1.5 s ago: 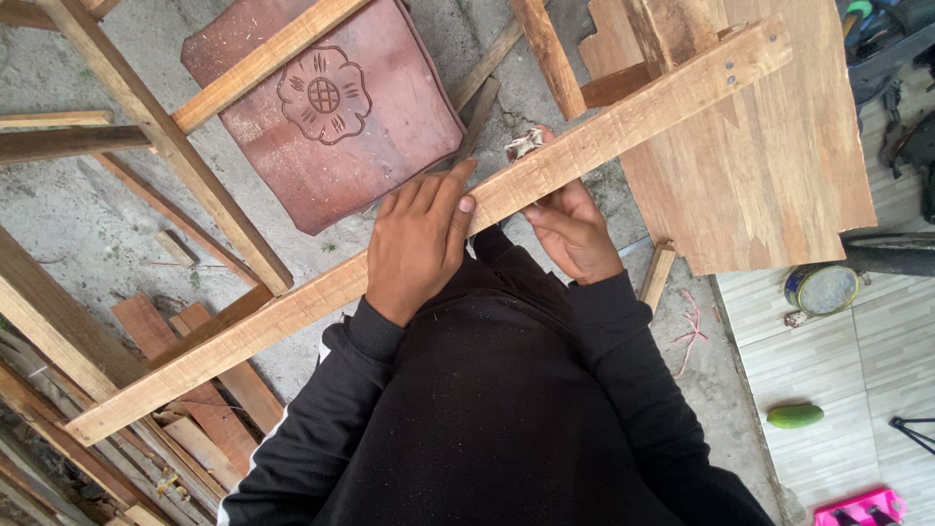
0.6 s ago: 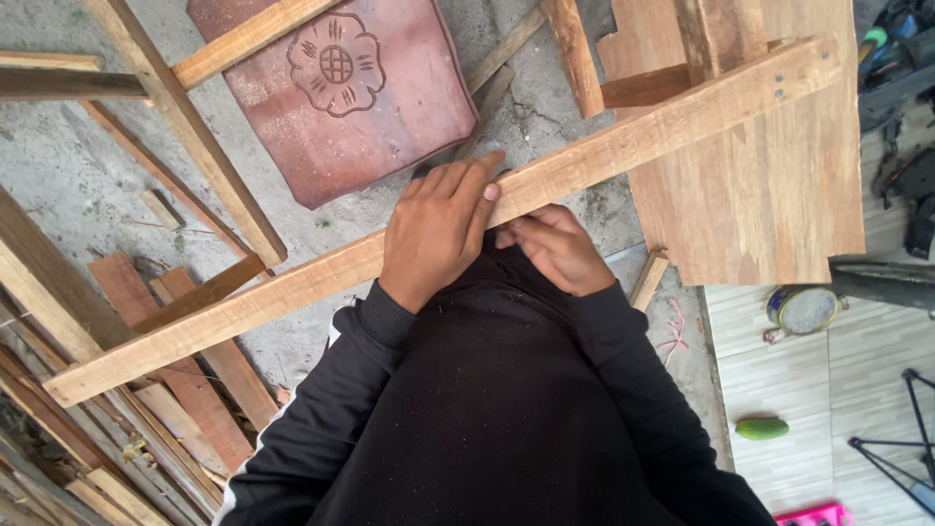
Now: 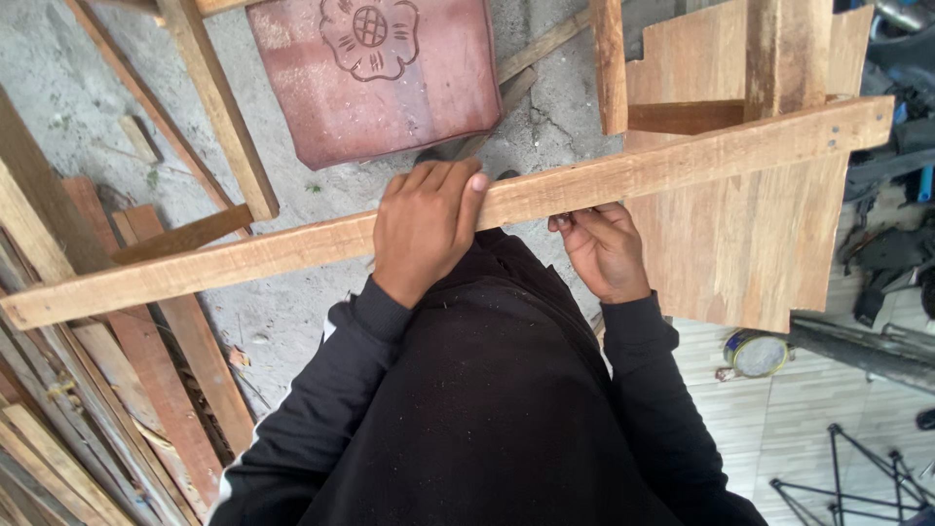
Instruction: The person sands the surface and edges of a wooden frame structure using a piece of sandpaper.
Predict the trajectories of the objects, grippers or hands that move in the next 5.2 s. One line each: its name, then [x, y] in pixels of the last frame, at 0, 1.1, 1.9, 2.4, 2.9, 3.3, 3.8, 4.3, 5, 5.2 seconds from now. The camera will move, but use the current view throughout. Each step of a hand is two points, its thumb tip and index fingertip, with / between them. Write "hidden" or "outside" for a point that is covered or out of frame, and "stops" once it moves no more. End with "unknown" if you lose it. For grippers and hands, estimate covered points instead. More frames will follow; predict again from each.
crumpled reddish-brown and white sandpaper: [561, 222] hidden [367, 263] [316, 285] [317, 277] [336, 275] [272, 283] [212, 298] [200, 300] [193, 302]
left hand: [479, 177]/[473, 170] [296, 220]/[300, 224] [253, 233]/[266, 225] [202, 226]/[221, 229] [201, 225]/[219, 232] [210, 226]/[226, 229] [162, 262]/[171, 253] [66, 287]/[76, 268] [61, 283]/[78, 276] [62, 286]/[79, 278]
right hand: [573, 207]/[565, 200] [410, 234]/[394, 214] [379, 254]/[367, 248] [322, 265]/[312, 261] [326, 263]/[315, 253] [344, 261]/[332, 249] [286, 278]/[275, 271] [220, 288]/[212, 288] [214, 289]/[205, 285] [201, 289]/[192, 284]

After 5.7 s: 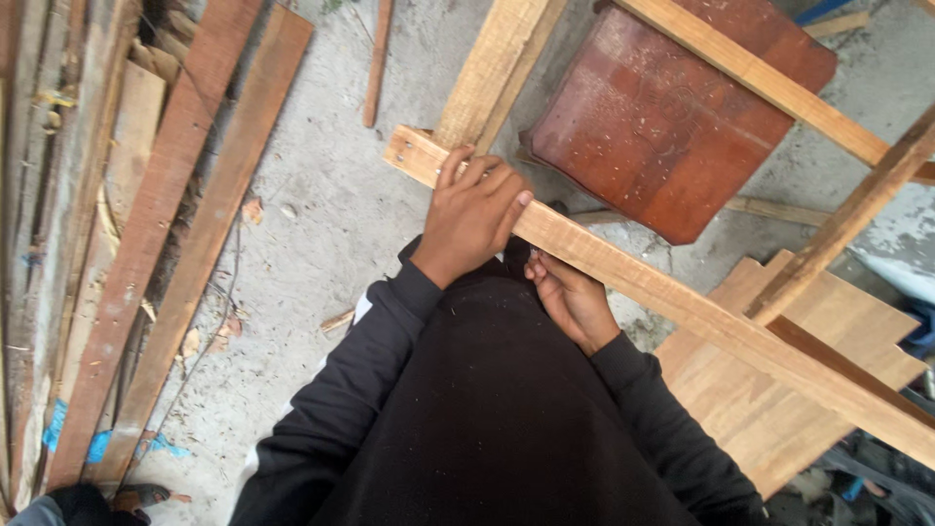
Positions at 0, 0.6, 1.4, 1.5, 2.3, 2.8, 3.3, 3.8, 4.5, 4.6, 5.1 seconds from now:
crumpled reddish-brown and white sandpaper: [532, 259] [468, 222] [553, 247] [535, 202] [492, 171] [535, 78] [550, 48] outside outside outside outside
left hand: [525, 195]/[518, 191] [451, 167]/[469, 147] [462, 112]/[482, 97] [468, 108]/[486, 93] [470, 90]/[495, 103] outside outside outside outside outside outside
right hand: [544, 257]/[543, 247] [492, 219]/[491, 212] [531, 248]/[573, 224] [500, 202]/[535, 181] [461, 155]/[504, 153] [483, 96]/[527, 71] [540, 58]/[562, 66] outside outside outside outside

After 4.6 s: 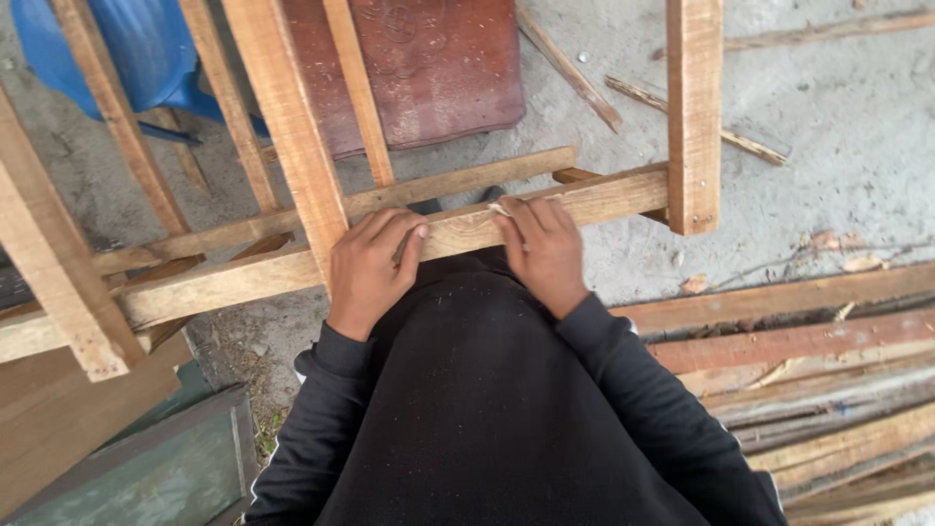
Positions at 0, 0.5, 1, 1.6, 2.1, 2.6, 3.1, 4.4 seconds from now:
crumpled reddish-brown and white sandpaper: [500, 210] [531, 205] [501, 212] [498, 211] [499, 218] [512, 202] [448, 222] [550, 203]
left hand: [422, 225]/[421, 222] [416, 232]/[417, 227] [390, 230]/[390, 226] [373, 244]/[379, 240] [366, 244]/[374, 241] [369, 245]/[379, 240] [372, 242]/[380, 239] [386, 234]/[389, 233]
right hand: [506, 221]/[509, 204] [529, 225]/[536, 210] [500, 227]/[509, 224] [483, 221]/[488, 226] [487, 224]/[490, 232] [499, 214]/[503, 218] [436, 233]/[439, 232] [541, 234]/[548, 217]

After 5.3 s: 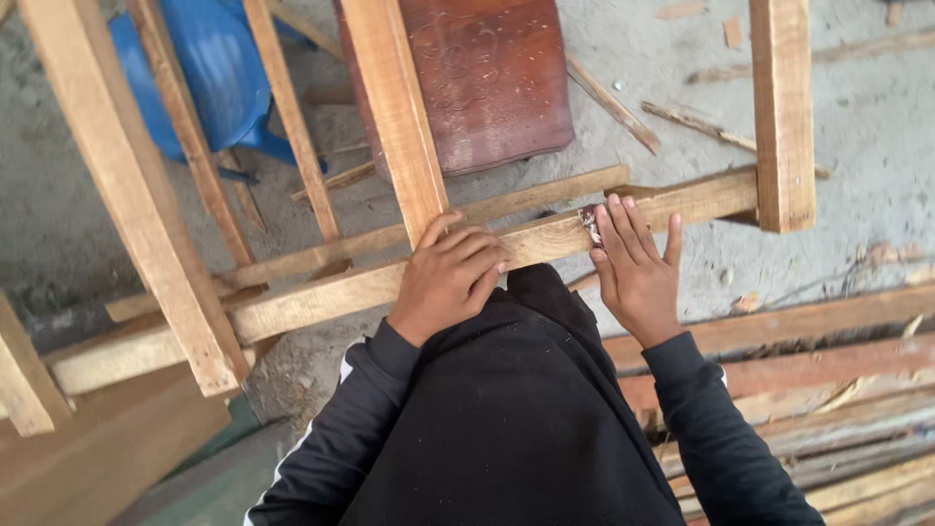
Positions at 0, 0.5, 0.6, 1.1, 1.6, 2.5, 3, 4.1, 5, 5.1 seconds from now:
crumpled reddish-brown and white sandpaper: [593, 222] [591, 222] [560, 228] [581, 222] [580, 214] [562, 215] [544, 205] [532, 220] [532, 168] [517, 181]
left hand: [497, 264]/[503, 259] [513, 269]/[524, 237] [526, 264]/[531, 222] [513, 252]/[540, 220] [504, 252]/[534, 220] [461, 237]/[491, 229] [460, 237]/[487, 230] [451, 231]/[476, 220] [457, 216]/[474, 205] [454, 219]/[471, 204]
right hand: [584, 241]/[589, 199] [565, 253]/[600, 200] [552, 257]/[583, 201] [585, 244]/[595, 197] [577, 225]/[584, 208] [558, 216]/[569, 223] [546, 208]/[547, 205] [553, 223]/[542, 224] [548, 179]/[527, 163] [542, 190]/[526, 178]

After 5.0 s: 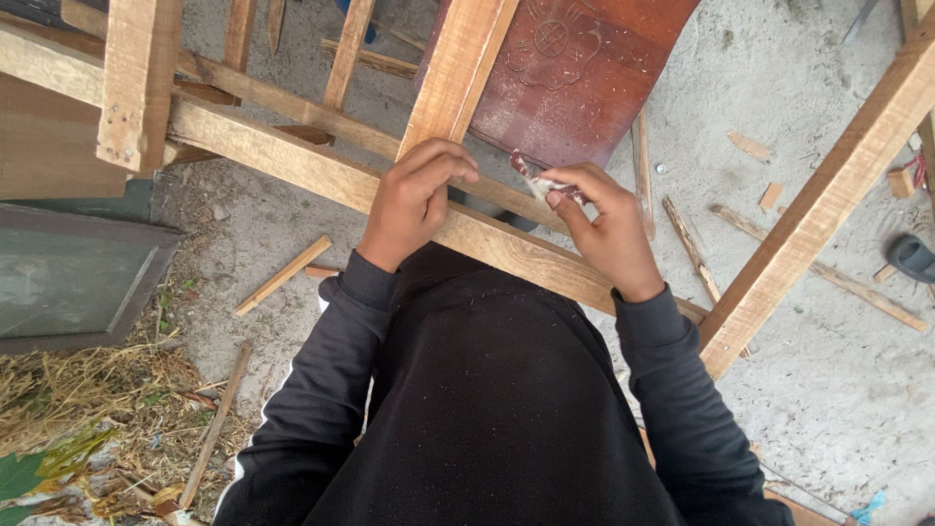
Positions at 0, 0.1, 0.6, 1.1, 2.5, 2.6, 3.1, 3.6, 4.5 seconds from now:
crumpled reddish-brown and white sandpaper: [541, 181] [520, 183] [558, 273] [525, 238] [509, 220] [504, 212] [525, 219] [500, 212] [605, 249]
right hand: [546, 201]/[539, 174] [535, 206]/[529, 185] [561, 238]/[550, 236] [517, 228]/[521, 204] [500, 244]/[494, 212] [500, 226]/[492, 205] [533, 231]/[529, 226] [512, 231]/[502, 228] [595, 238]/[593, 257]

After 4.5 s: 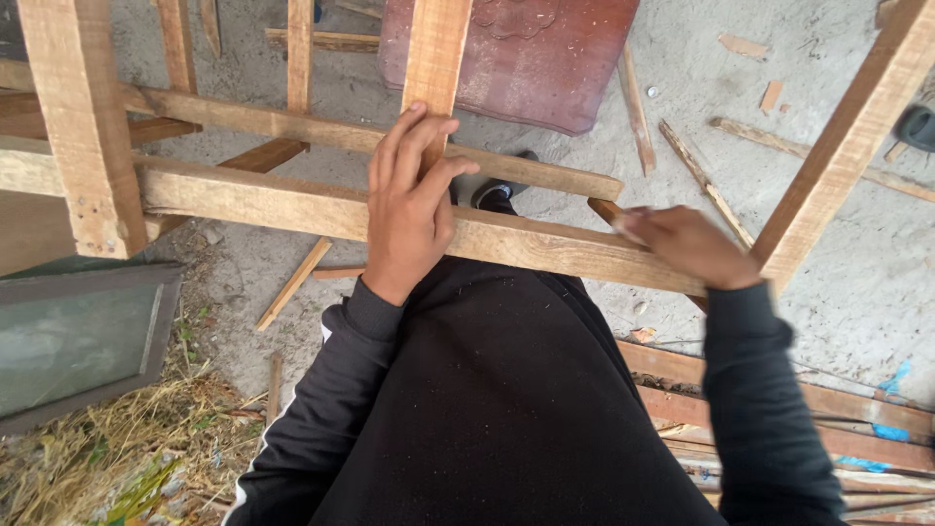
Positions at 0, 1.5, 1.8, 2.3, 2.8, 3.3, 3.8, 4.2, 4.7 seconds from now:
crumpled reddish-brown and white sandpaper: [625, 224] hidden hidden [650, 234] [601, 249] [625, 254] [592, 260] [688, 286] [662, 297]
left hand: [436, 183]/[468, 172] [437, 180]/[476, 169] [435, 186]/[478, 173] [437, 181]/[475, 173] [477, 221]/[483, 212] [486, 234]/[488, 226] stops
right hand: [614, 216]/[612, 231] [669, 238]/[673, 235] [686, 242]/[688, 236] [652, 247]/[645, 248] [597, 246]/[611, 222] [620, 262]/[633, 248] [584, 267]/[603, 241] [673, 291]/[681, 292] [648, 302]/[653, 306]

